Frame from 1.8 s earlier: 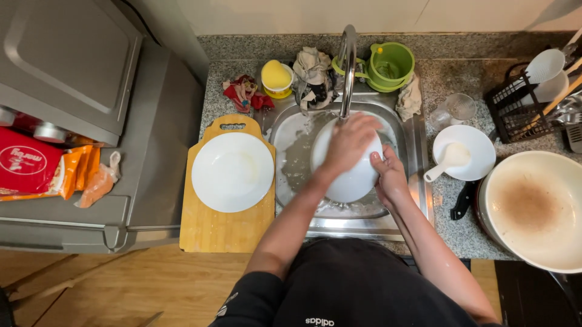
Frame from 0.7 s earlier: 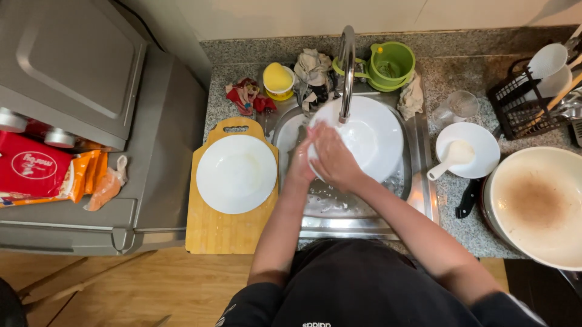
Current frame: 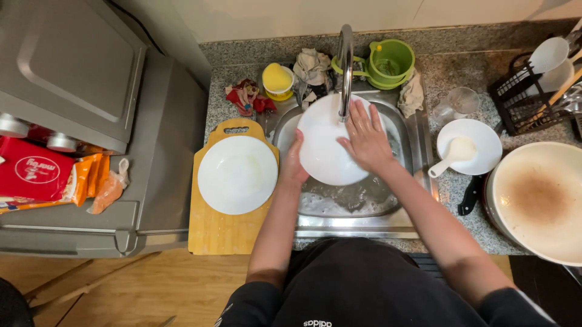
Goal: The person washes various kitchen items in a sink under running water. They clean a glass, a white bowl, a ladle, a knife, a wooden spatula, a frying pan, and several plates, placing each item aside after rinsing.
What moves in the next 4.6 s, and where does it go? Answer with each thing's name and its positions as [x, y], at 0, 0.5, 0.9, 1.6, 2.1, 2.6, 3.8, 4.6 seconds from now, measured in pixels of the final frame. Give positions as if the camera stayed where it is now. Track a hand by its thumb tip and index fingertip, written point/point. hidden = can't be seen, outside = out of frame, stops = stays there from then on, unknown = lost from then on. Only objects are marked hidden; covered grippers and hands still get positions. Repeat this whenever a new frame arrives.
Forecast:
white deep plate: [339, 139] [338, 146] [365, 171] [355, 144] [339, 139] [352, 166] [335, 137] [349, 142]
left hand: [295, 130]/[311, 129] [289, 139]/[311, 135] [331, 151]/[344, 152] [312, 136]/[317, 130] [292, 137]/[294, 135] [375, 132]/[374, 123] [294, 128]/[308, 128] [325, 134]/[310, 124]
right hand: [335, 142]/[345, 118] [361, 133]/[365, 108] [382, 156]/[375, 153] [335, 125]/[346, 104] [373, 133]/[381, 120] [372, 154]/[371, 150] [337, 152]/[335, 127] [386, 129]/[388, 109]

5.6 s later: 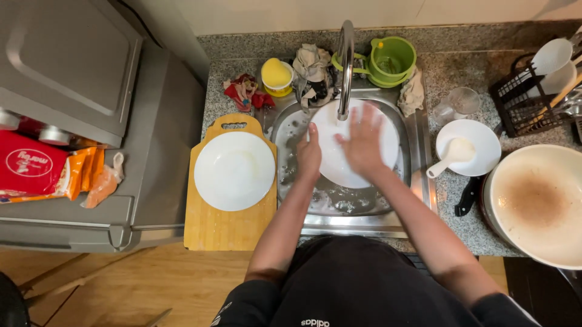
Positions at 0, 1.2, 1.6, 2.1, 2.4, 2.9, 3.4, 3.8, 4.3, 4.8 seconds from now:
white deep plate: [354, 144] [358, 154] [401, 173] [539, 192] [557, 194] [540, 196] [537, 201] stops
left hand: [313, 123]/[318, 137] [323, 137]/[325, 141] [378, 155]/[369, 150] [484, 182]/[479, 160] [518, 181]/[514, 163] [521, 195]/[508, 172] [548, 202]/[533, 178] [459, 183]/[454, 168] [241, 188]/[229, 182] [208, 191]/[199, 188]
right hand: [335, 137]/[352, 111] [373, 143]/[367, 126] [414, 169]/[419, 152] outside outside [579, 206]/outside [568, 202]/outside [507, 188]/[508, 173] [297, 167]/[293, 157] [268, 155]/[273, 147]

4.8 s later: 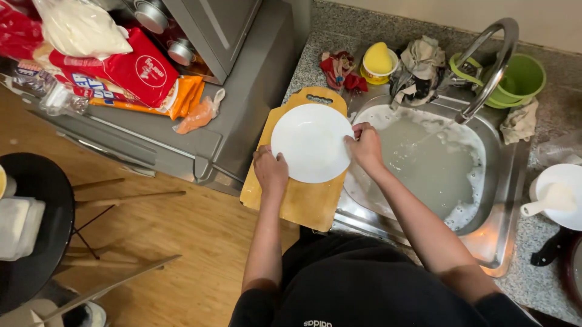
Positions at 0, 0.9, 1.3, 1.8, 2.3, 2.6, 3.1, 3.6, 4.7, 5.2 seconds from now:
white deep plate: [312, 143] [321, 140] [431, 139] [470, 161] [451, 155] [440, 156] [452, 166] [441, 148] [445, 164] [452, 159]
left hand: [280, 155]/[271, 149] [292, 139]/[285, 132] [391, 123]/[385, 119] [435, 132]/[424, 132] [417, 129]/[407, 130] [403, 123]/[397, 133] [400, 135]/[407, 144] [395, 127]/[398, 126] [482, 140]/[483, 136] [417, 125]/[415, 140]
right hand: [346, 139]/[354, 132] [361, 132]/[366, 130] [485, 135]/[474, 130] [425, 147]/[442, 121] [412, 152]/[411, 128] [463, 149]/[481, 121] [462, 182]/[455, 172] [444, 127]/[465, 104] [484, 163]/[477, 156] [495, 135]/[490, 139]

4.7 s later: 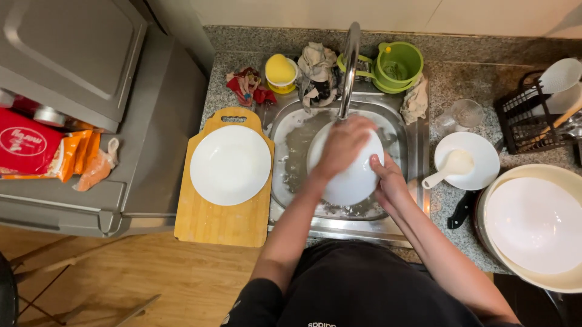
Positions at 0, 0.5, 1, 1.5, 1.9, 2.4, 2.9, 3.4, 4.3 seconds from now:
white deep plate: [346, 162] [354, 154] [324, 135] [340, 147] [355, 167] [343, 143] [335, 142] [334, 148] [360, 154]
left hand: [368, 134]/[370, 129] [314, 131]/[322, 143] [282, 125]/[291, 132] [345, 130]/[328, 117] [335, 122]/[338, 131] [299, 133]/[319, 133] [286, 137]/[311, 134] [288, 138]/[309, 138] [337, 130]/[325, 120]
right hand: [375, 154]/[372, 147] [384, 124]/[383, 128] [336, 156]/[328, 139] [373, 138]/[365, 142] [370, 162]/[365, 157] [333, 192]/[331, 159] [322, 169]/[314, 143] [337, 163]/[325, 146] [399, 144]/[402, 122]

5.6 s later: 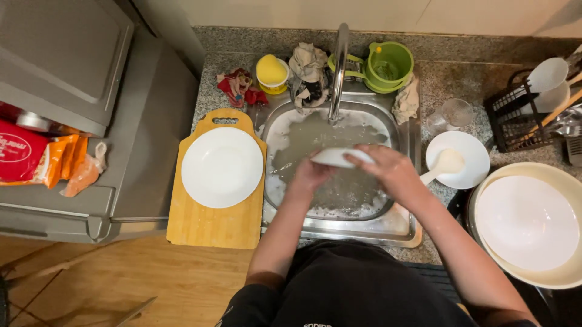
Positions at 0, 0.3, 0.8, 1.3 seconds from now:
white deep plate: [343, 158] [335, 133] [326, 139] [337, 161]
left hand: [327, 148]/[337, 150] [287, 128]/[298, 127] [280, 134]/[288, 134] [296, 142]/[304, 147]
right hand: [372, 162]/[354, 161] [340, 185]/[328, 162] [306, 164]/[298, 144] [358, 155]/[356, 145]

